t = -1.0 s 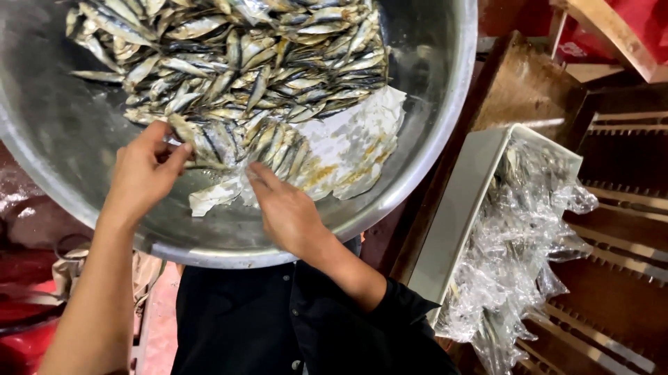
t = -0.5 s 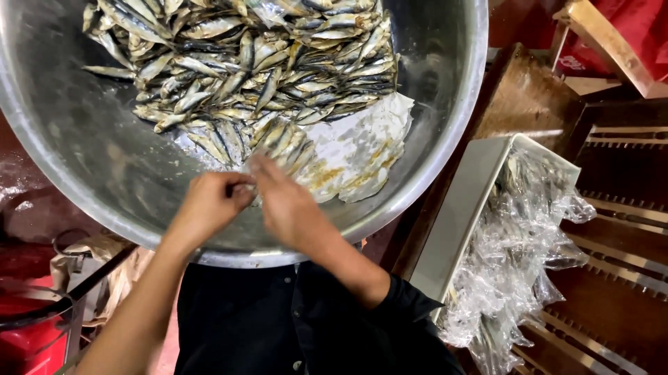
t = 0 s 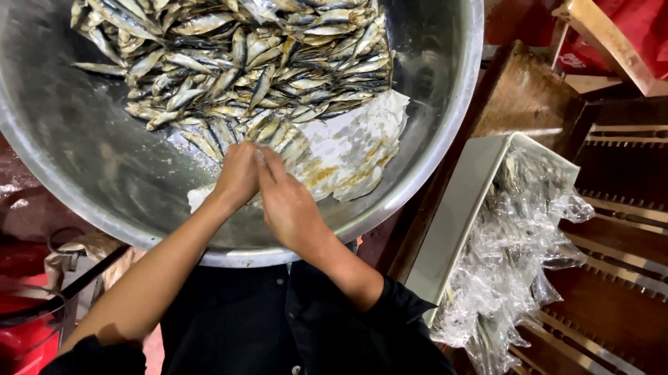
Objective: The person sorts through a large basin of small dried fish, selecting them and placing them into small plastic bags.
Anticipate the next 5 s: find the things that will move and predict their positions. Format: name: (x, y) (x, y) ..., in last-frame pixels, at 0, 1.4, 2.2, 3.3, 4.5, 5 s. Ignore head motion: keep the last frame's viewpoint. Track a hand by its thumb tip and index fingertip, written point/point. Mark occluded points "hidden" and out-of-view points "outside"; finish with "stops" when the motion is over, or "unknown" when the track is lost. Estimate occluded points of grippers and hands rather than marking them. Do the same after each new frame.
clear plastic bag of dried fish: (273, 144) (269, 155) (272, 159) (295, 155) (274, 148) (311, 157)
left hand: (273, 165)/(274, 173) (206, 186)/(211, 180) (238, 175)/(217, 156) (273, 159)/(285, 131) (286, 152)/(247, 118) (357, 211)/(347, 170)
right hand: (270, 195)/(257, 154) (294, 195)/(276, 163) (253, 207)/(236, 189) (316, 193)/(327, 140) (360, 139)/(392, 86) (375, 153)/(324, 127)

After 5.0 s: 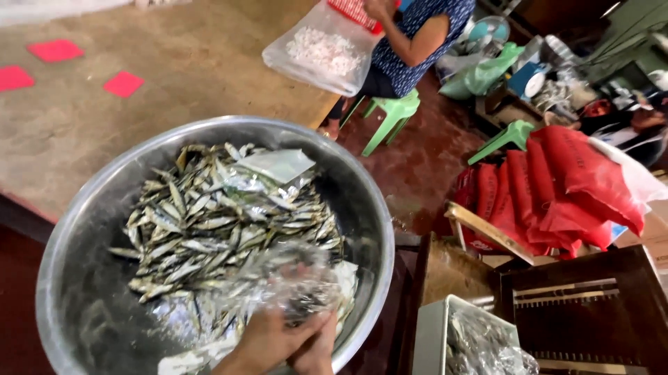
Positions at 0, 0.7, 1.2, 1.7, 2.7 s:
clear plastic bag of dried fish: (292, 290) (312, 292) (314, 294) (314, 307) (296, 315)
left hand: (326, 317)/(318, 295) (310, 284)/(319, 243) (313, 290)/(334, 269) (316, 310)/(335, 284) (296, 340)/(307, 273)
right hand: (337, 289)/(301, 274) (362, 289)/(320, 265) (348, 292)/(320, 280) (293, 310)/(304, 288) (293, 310)/(281, 320)

